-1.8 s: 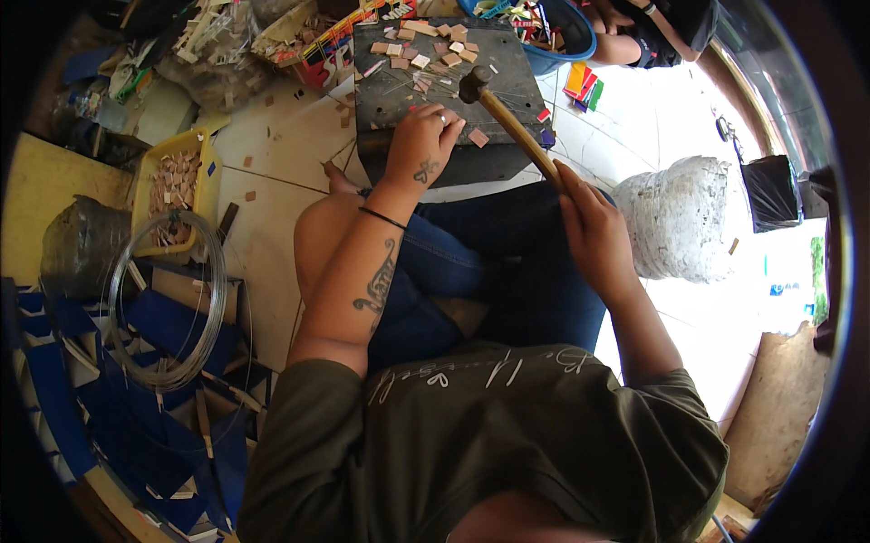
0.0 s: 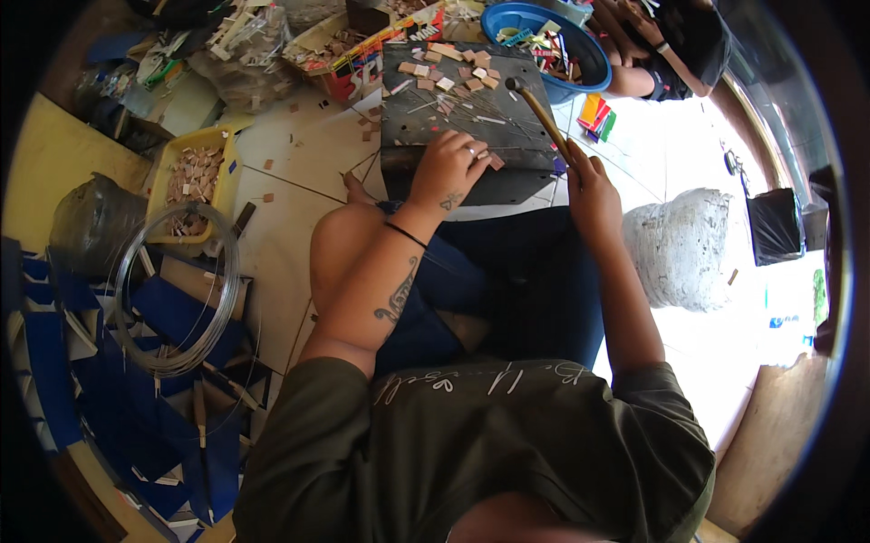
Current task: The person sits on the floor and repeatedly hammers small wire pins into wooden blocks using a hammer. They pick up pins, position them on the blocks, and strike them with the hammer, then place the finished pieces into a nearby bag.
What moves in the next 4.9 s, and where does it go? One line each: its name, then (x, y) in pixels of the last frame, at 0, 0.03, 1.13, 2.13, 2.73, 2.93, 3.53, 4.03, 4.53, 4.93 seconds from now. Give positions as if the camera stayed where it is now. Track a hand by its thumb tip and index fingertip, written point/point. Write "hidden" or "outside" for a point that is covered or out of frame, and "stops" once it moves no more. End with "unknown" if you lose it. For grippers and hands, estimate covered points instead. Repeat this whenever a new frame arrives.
small wooden block: hidden hidden hidden (468, 150) (475, 152) (475, 153) (476, 151) (476, 150) (476, 151) (474, 194)
left hand: (486, 153)/(481, 150) (487, 155)/(483, 151) (419, 83)/(414, 69) (471, 154)/(466, 144) stops
right hand: (570, 172)/(569, 143) (566, 164)/(565, 137) (504, 93)/(508, 93) (502, 130)/(505, 126) (486, 141)/(493, 138) (486, 141)/(493, 137) (483, 142)/(487, 136) (484, 140)/(490, 135) (483, 142)/(486, 137) (477, 148)/(480, 141)

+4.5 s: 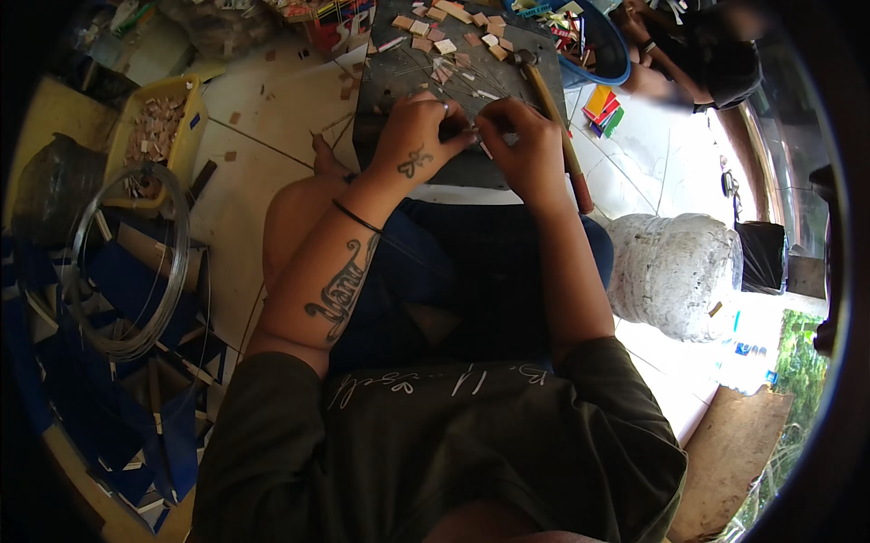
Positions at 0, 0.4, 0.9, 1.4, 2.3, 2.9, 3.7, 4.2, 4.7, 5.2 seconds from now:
hammer with wooden handle: (549, 106) (549, 106) (549, 106) (549, 106) (549, 106) (549, 106) (549, 106) (556, 118) (555, 157) (565, 157)
small wooden block: (470, 130) (461, 180) (447, 247) (458, 207) (478, 128) (479, 131) (482, 120) hidden hidden hidden
left hand: (471, 140)/(460, 130) (466, 139)/(459, 127) (459, 142)/(442, 136) (441, 243)/(439, 234) (473, 135)/(471, 128) (476, 139)/(467, 133) (484, 129)/(474, 127) stops
right hand: (482, 123)/(486, 117) (472, 128)/(478, 121) (549, 119)/(552, 118) (566, 120)/(568, 117) (497, 119)/(504, 115) (489, 123)/(493, 115) (494, 123)/(505, 106) (570, 170)/(569, 141) (585, 237)/(583, 186) (584, 238)/(585, 187)

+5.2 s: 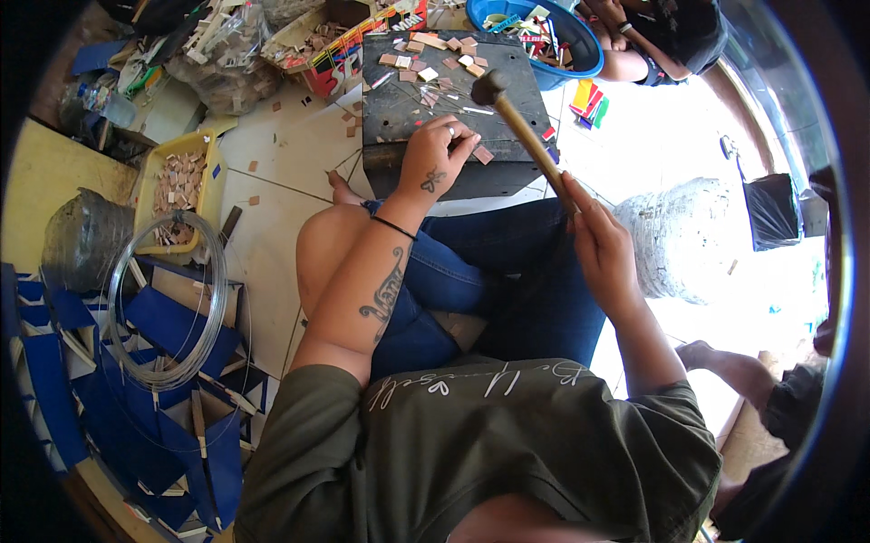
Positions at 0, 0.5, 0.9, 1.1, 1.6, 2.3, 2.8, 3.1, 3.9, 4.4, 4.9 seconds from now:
hammer with wooden handle: (531, 143) (535, 140) (544, 103) (538, 96) (548, 90) stops
small wooden block: hidden hidden hidden hidden hidden hidden (453, 119) (460, 138) (461, 130) (461, 129) (466, 117)
thin wire pin: hidden hidden hidden hidden hidden (526, 96) (498, 99) (473, 122) (468, 121) (466, 120) hidden
left hand: (478, 137)/(470, 142) (478, 138)/(469, 142) (451, 126)/(446, 128) (328, 113)/(323, 119) (172, 180)/(161, 175) (465, 59)/(465, 48) (454, 125)/(445, 117) (458, 140)/(454, 128) (461, 134)/(452, 128) (460, 134)/(451, 130) (466, 123)/(459, 122)
right hand: (577, 215)/(565, 169) (578, 214)/(567, 169) (564, 144)/(561, 112) (555, 138)/(553, 113) (512, 125)/(521, 118) (525, 107)/(528, 109) (499, 106)/(499, 99) (475, 121)/(480, 116) (473, 121)/(475, 113) (472, 120)/(474, 112) (483, 110)/(490, 92)

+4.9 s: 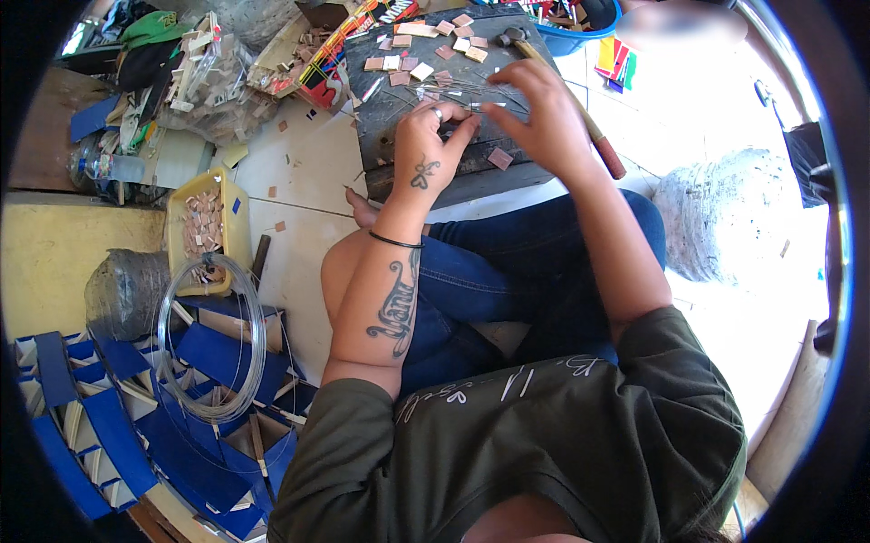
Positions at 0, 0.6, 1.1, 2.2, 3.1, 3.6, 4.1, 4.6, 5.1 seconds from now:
hammer with wooden handle: (574, 102) (558, 118) (547, 128) (546, 142) (565, 161) (529, 194) (558, 172) (545, 176) (530, 183)
small wooden block: (474, 114) (474, 116) (474, 120) (473, 119) hidden hidden (446, 133) stops
left hand: (475, 121)/(467, 121) (473, 116)/(466, 120) (472, 117)/(463, 123) (471, 118)/(462, 123) (455, 154)/(444, 146) (441, 161)/(444, 148) (435, 160)/(441, 142) (448, 143)/(444, 139) (449, 144)/(447, 140)
right hand: (492, 103)/(496, 79) (592, 179)/(580, 150) (591, 204)/(585, 156) (583, 202)/(576, 161) (589, 222)/(586, 183) (554, 236)/(545, 194) (574, 228)/(575, 182) (566, 231)/(565, 185) (573, 228)/(557, 169)

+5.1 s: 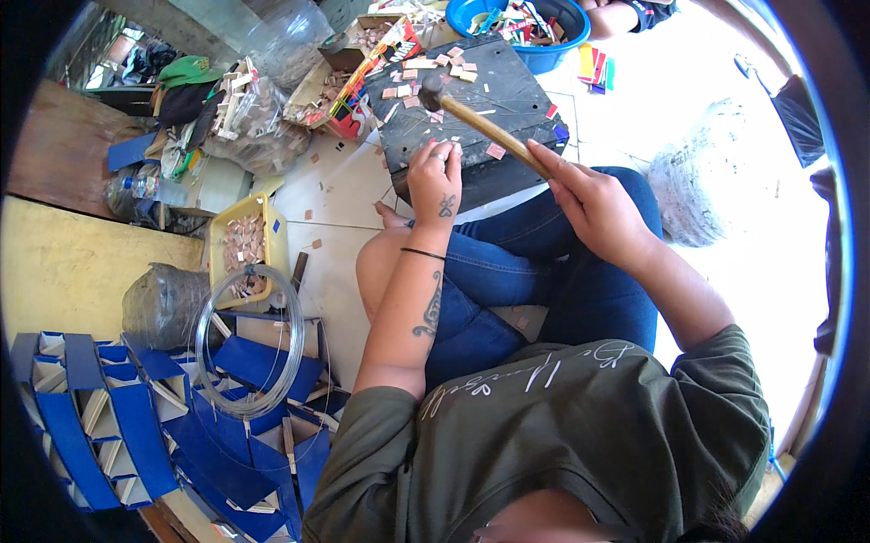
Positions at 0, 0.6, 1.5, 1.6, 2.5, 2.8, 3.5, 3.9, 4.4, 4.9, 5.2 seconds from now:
hammer with wooden handle: (502, 138) (504, 148) (521, 110) (519, 109) (523, 124) (523, 124) (523, 124) (523, 124) (511, 109) (513, 92) (513, 92)
small wooden block: (454, 140) (455, 141) (432, 153) (429, 155) hidden hidden hidden hidden hidden hidden hidden
left hand: (455, 149)/(453, 147) (456, 149)/(454, 148) (442, 148)/(440, 150) (439, 147)/(437, 149) (341, 176)/(356, 191) (366, 180)/(394, 215) (472, 238)/(484, 223) (471, 237)/(470, 226) (349, 115)/(365, 137) (420, 76)/(401, 54) (442, 68)/(428, 59)
right hand: (555, 186)/(531, 141) (560, 192)/(534, 150) (563, 149)/(554, 117) (561, 147)/(552, 115) (586, 140)/(582, 119) (583, 139)/(580, 119) (580, 141)/(575, 122) (579, 141)/(573, 124) (534, 141)/(525, 122) (463, 126)/(467, 118) (463, 122)/(464, 121)

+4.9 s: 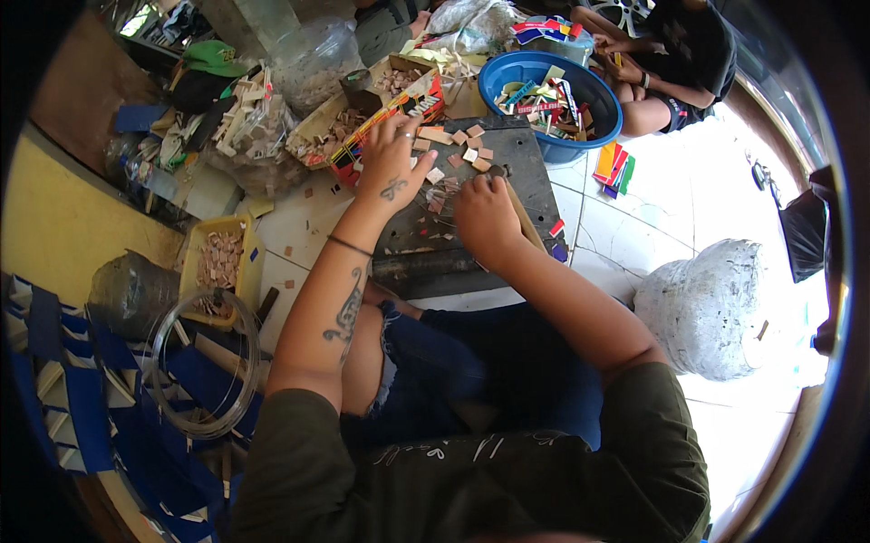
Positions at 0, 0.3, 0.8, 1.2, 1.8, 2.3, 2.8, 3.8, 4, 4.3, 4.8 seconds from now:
hammer with wooden handle: (523, 217) (523, 217) (523, 217) (523, 217) (523, 217) (523, 217) (523, 217) (529, 242) (533, 265) (530, 279) (518, 284)
small wooden block: hidden hidden (443, 194) (463, 242) (477, 249) (477, 250) (477, 249) hidden hidden hidden hidden
thin wire pin: hidden hidden (510, 201) (500, 200) (482, 239) (479, 243) (479, 242) hidden hidden hidden hidden
left hand: (432, 151)/(419, 120) (458, 140)/(448, 125) (444, 201)/(439, 189) (463, 245)/(460, 234) (474, 256)/(469, 244) (476, 254)/(471, 246) (475, 254)/(471, 242) (482, 243)/(475, 247) stops
right hand: (462, 214)/(468, 206) (463, 210)/(465, 209) (512, 213)/(517, 213) (503, 223)/(499, 210) (485, 236)/(489, 232) (483, 242)/(486, 238) (483, 244)/(487, 238) (570, 294)/(567, 263) (584, 328)/(581, 288) (585, 338)/(578, 298) (581, 339)/(572, 300)

